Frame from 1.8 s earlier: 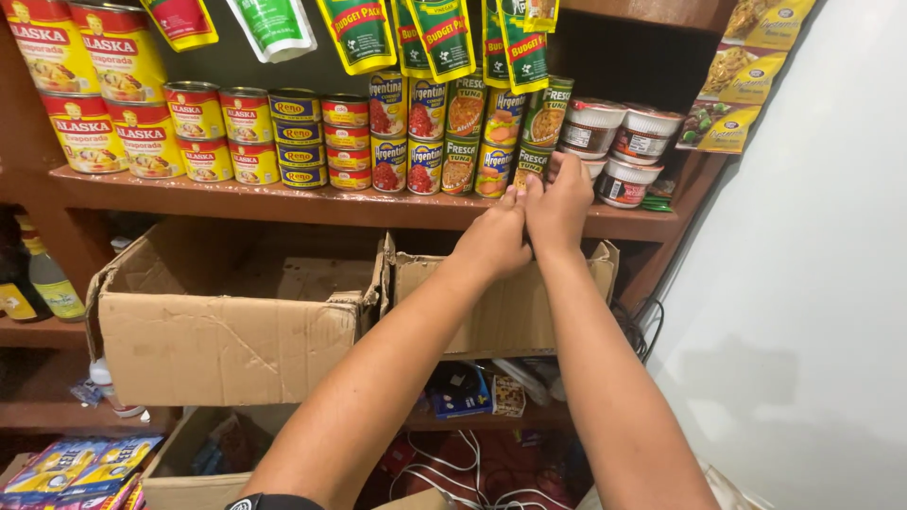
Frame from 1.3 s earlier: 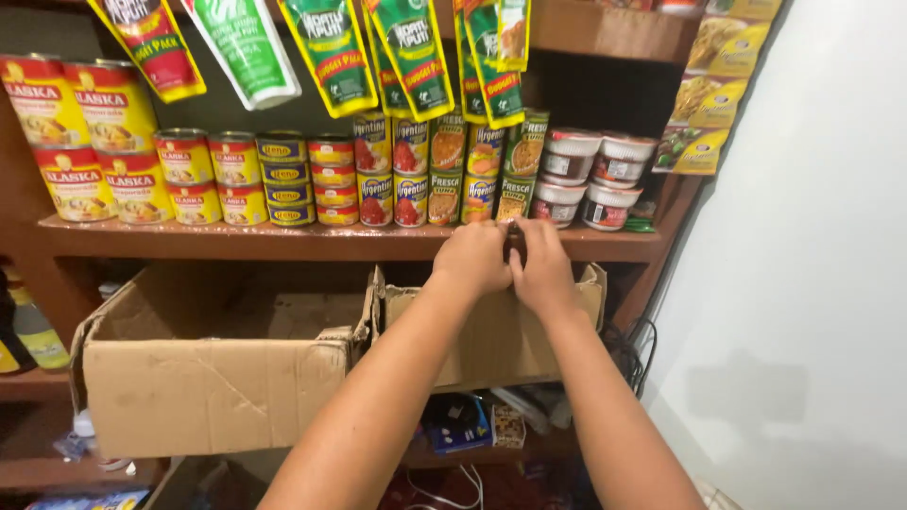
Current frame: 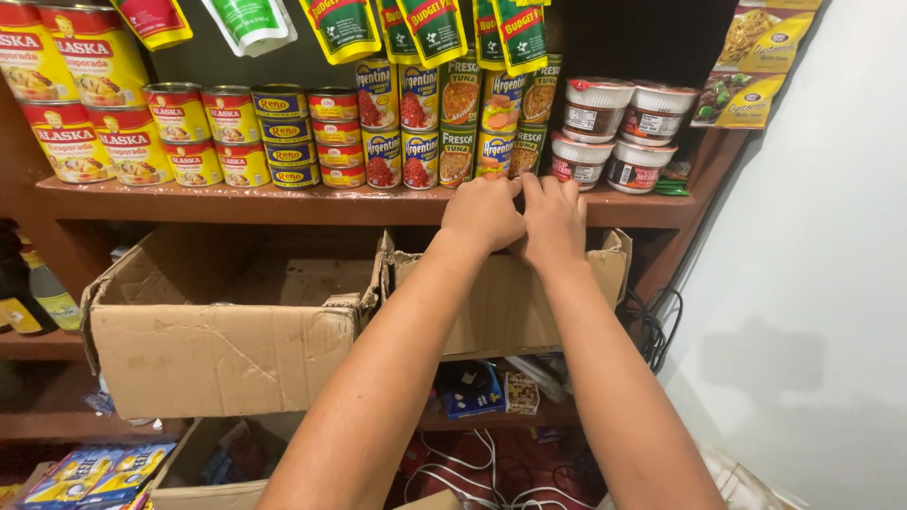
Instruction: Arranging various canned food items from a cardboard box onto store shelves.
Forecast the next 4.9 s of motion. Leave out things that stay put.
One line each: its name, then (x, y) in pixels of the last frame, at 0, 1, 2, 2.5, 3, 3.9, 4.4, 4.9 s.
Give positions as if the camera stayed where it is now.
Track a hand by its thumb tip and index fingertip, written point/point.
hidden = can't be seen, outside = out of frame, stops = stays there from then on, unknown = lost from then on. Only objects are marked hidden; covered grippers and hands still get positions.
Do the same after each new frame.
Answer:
left hand: (514, 210)/(514, 191) (510, 208)/(514, 189) (502, 271)/(503, 239) outside outside outside outside outside
right hand: (516, 227)/(526, 172) (509, 219)/(519, 177) (533, 285)/(537, 252) (441, 458)/(445, 433) (442, 509)/(444, 494) outside outside outside

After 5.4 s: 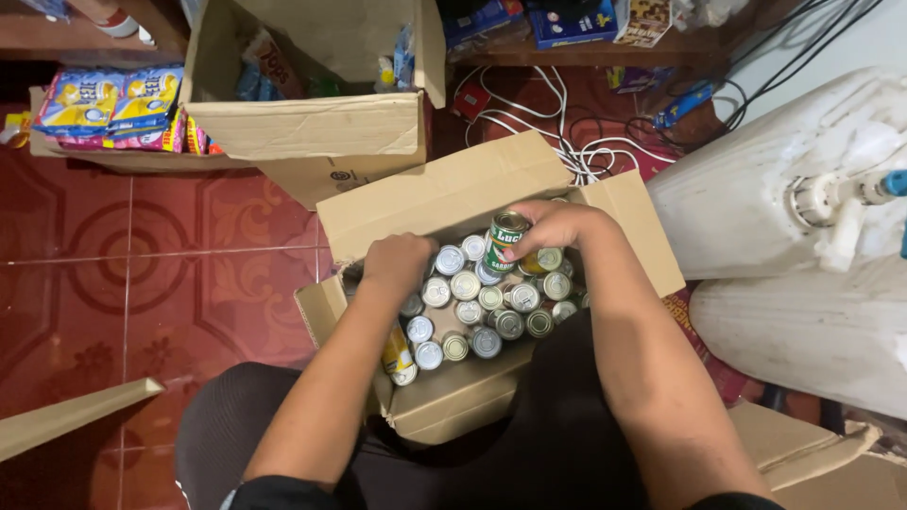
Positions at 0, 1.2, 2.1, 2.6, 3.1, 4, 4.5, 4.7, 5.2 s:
green Fresca tuna can: hidden (442, 248) (473, 235) (486, 241) (471, 241) (463, 253) (463, 253) (461, 255) (459, 239)
green Fresca tuna can: hidden hidden hidden hidden hidden (496, 207) (488, 204) (489, 197) (479, 183)
left hand: (416, 258)/(428, 254) (446, 212)/(455, 200) (481, 210)/(480, 189) (469, 226)/(487, 188) (479, 233)/(486, 199) (485, 259)/(489, 222) (481, 250)/(483, 219) (475, 230)/(484, 217) (474, 222)/(475, 205)
right hand: (507, 261)/(495, 240) (505, 246)/(496, 224) (510, 240)/(515, 228) (519, 288)/(544, 235) (530, 282)/(537, 262) (507, 170)/(521, 176) (485, 159)/(518, 173) (483, 148)/(521, 170) (493, 151)/(508, 142)

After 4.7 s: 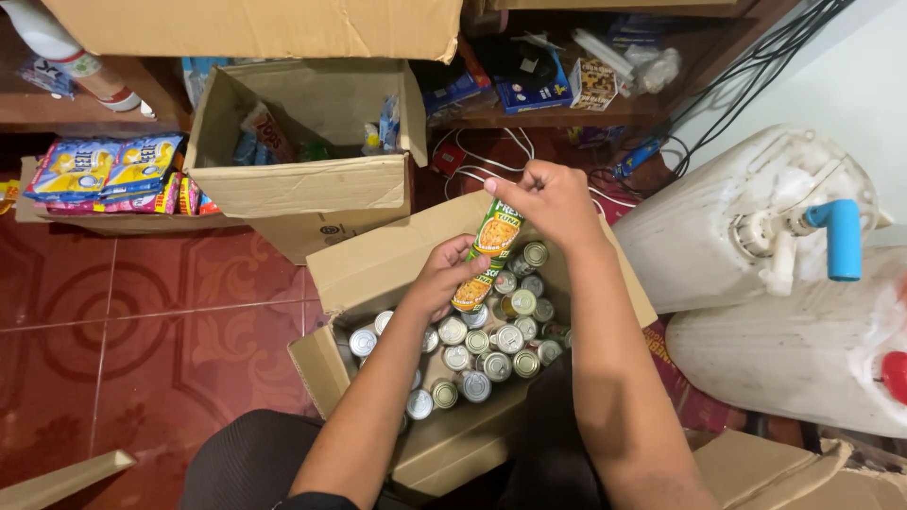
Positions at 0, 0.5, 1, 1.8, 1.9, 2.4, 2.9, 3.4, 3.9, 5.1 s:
green Fresca tuna can: (475, 285) (471, 270) (615, 166) outside outside outside outside outside outside hidden
green Fresca tuna can: (500, 228) (490, 216) (643, 62) outside outside outside outside outside outside hidden
left hand: (487, 260)/(494, 249) (484, 254)/(484, 239) (614, 117)/(619, 95) outside outside outside outside outside outside (636, 130)/(618, 79)
right hand: (493, 185)/(527, 203) (502, 188)/(513, 180) (625, 141)/(626, 106) outside outside outside outside outside outside (637, 114)/(595, 73)

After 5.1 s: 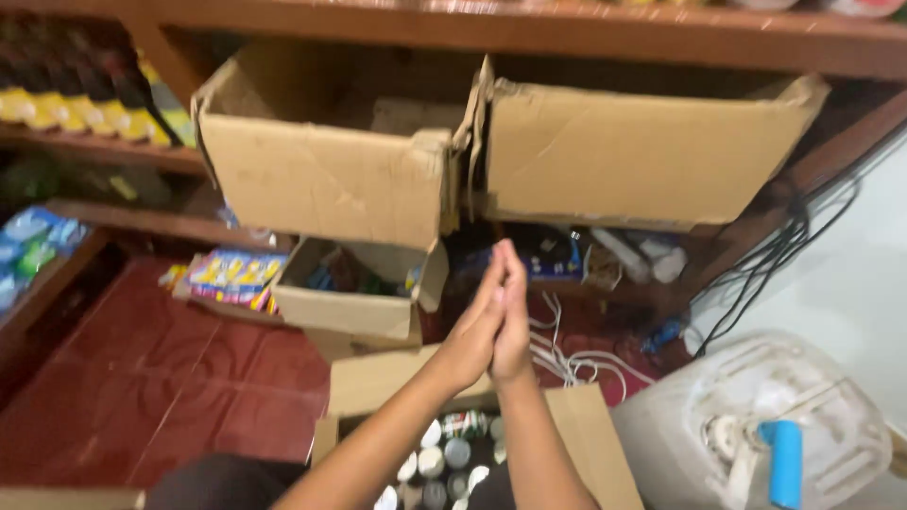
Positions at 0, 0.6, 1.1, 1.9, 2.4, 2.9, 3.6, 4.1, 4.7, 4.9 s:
yellow Argentina can: hidden hidden outside outside (459, 459) (462, 446) (458, 436) (461, 431) (478, 438) (456, 443)
left hand: (506, 295)/(508, 254) (361, 447)/(378, 422) (318, 493)/(327, 470) outside (468, 415)/(492, 452) (473, 397)/(493, 426) (467, 401)/(480, 421) (474, 392)/(484, 421) (490, 395)/(502, 421) (468, 403)/(479, 426)
right hand: (519, 283)/(503, 246) (402, 395)/(407, 383) (365, 444)/(372, 427) (495, 417)/(495, 405) (477, 449)/(477, 424) (476, 427)/(491, 424) (487, 453)/(487, 444) (514, 470)/(522, 461) outside/(536, 491) (495, 482)/(507, 457)

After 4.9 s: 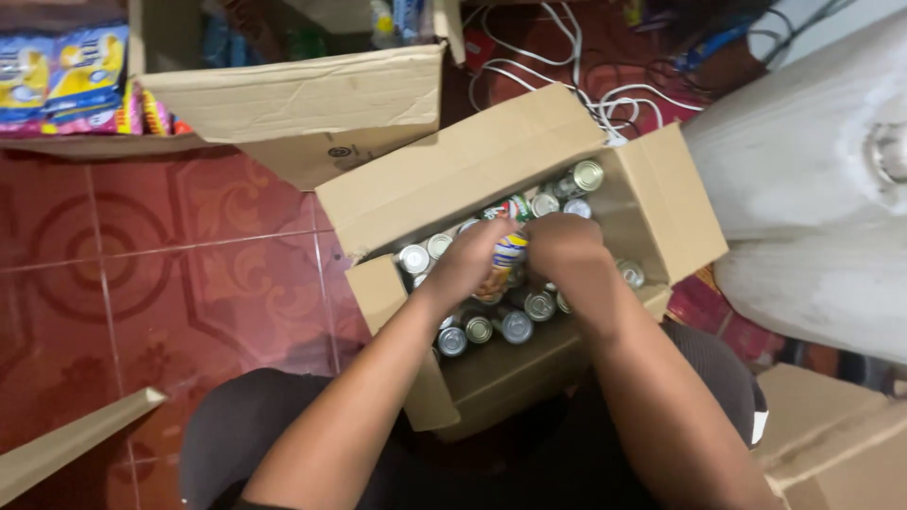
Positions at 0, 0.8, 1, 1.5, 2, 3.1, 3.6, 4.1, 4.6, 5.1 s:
yellow Argentina can: (503, 265) (406, 252) (407, 255) (422, 242) (429, 235) (428, 248) (434, 247) (444, 247) (449, 248) (423, 246)
green Fresca tuna can: hidden hidden hidden hidden hidden (476, 256) (476, 256) (462, 266) (467, 267) (486, 237)
red and yellow can: hidden (452, 292) (451, 285) hidden hidden (441, 309) stops
left hand: (507, 219)/(518, 238) (407, 215)/(406, 233) (408, 214)/(413, 237) (422, 208)/(425, 224) (431, 201)/(428, 220) (430, 202)/(436, 217) (435, 200)/(442, 225) (440, 203)/(446, 221) (446, 205)/(451, 220) (437, 202)/(440, 217)
right hand: (539, 283)/(540, 255) (460, 284)/(430, 272) (455, 290)/(421, 268) (457, 281)/(445, 247) (466, 271)/(482, 245) (508, 269)/(507, 209) (471, 274)/(503, 207) (480, 279)/(468, 244) (463, 286)/(468, 251) (489, 265)/(480, 207)

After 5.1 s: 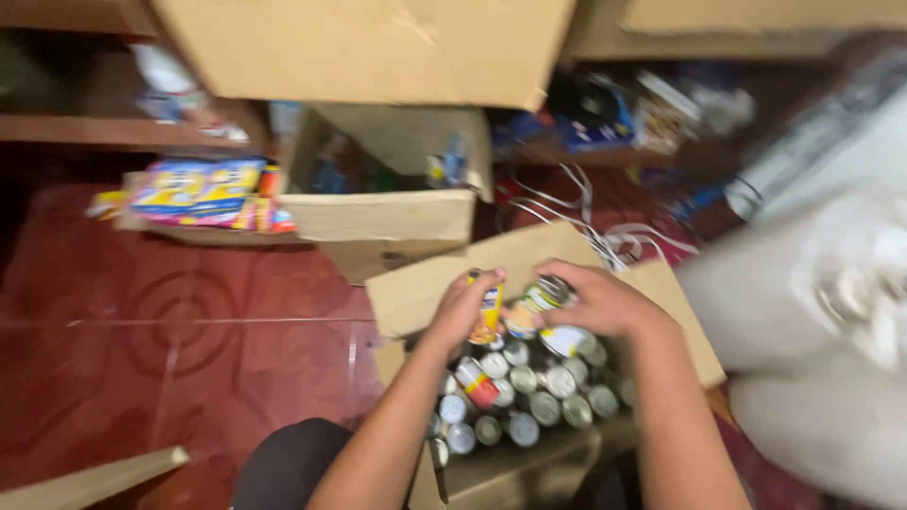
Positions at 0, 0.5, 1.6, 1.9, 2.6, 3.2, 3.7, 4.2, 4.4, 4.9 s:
yellow Argentina can: (486, 307) (427, 417) hidden hidden hidden hidden hidden hidden hidden hidden
green Fresca tuna can: (537, 303) (520, 408) hidden hidden hidden hidden hidden hidden hidden hidden
yellow and white can: (570, 341) (582, 444) hidden hidden hidden hidden hidden hidden hidden hidden
left hand: (500, 274)/(500, 287) (423, 362)/(446, 372) unknown
right hand: (538, 326)/(533, 281) (536, 422)/(516, 353) unknown

